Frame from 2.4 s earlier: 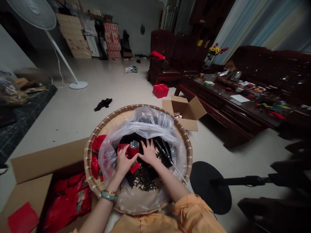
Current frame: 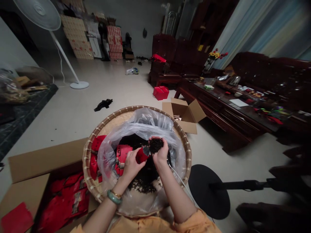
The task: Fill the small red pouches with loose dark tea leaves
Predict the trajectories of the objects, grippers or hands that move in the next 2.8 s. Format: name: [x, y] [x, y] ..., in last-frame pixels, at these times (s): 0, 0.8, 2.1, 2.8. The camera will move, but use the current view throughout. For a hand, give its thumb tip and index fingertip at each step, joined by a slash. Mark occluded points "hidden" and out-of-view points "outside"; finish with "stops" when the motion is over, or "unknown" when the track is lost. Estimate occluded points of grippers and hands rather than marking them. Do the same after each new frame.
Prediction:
small red foil-lined pouch: [142, 155] [142, 154] [135, 155] [139, 157]
handful of dark tea leaves: [155, 145] [147, 147] hidden hidden
left hand: [144, 160]/[141, 148] [144, 158]/[140, 148] [140, 155]/[134, 145] [138, 159]/[137, 147]
right hand: [162, 138]/[158, 139] [161, 139]/[150, 141] [150, 148]/[148, 149] [139, 163]/[137, 158]

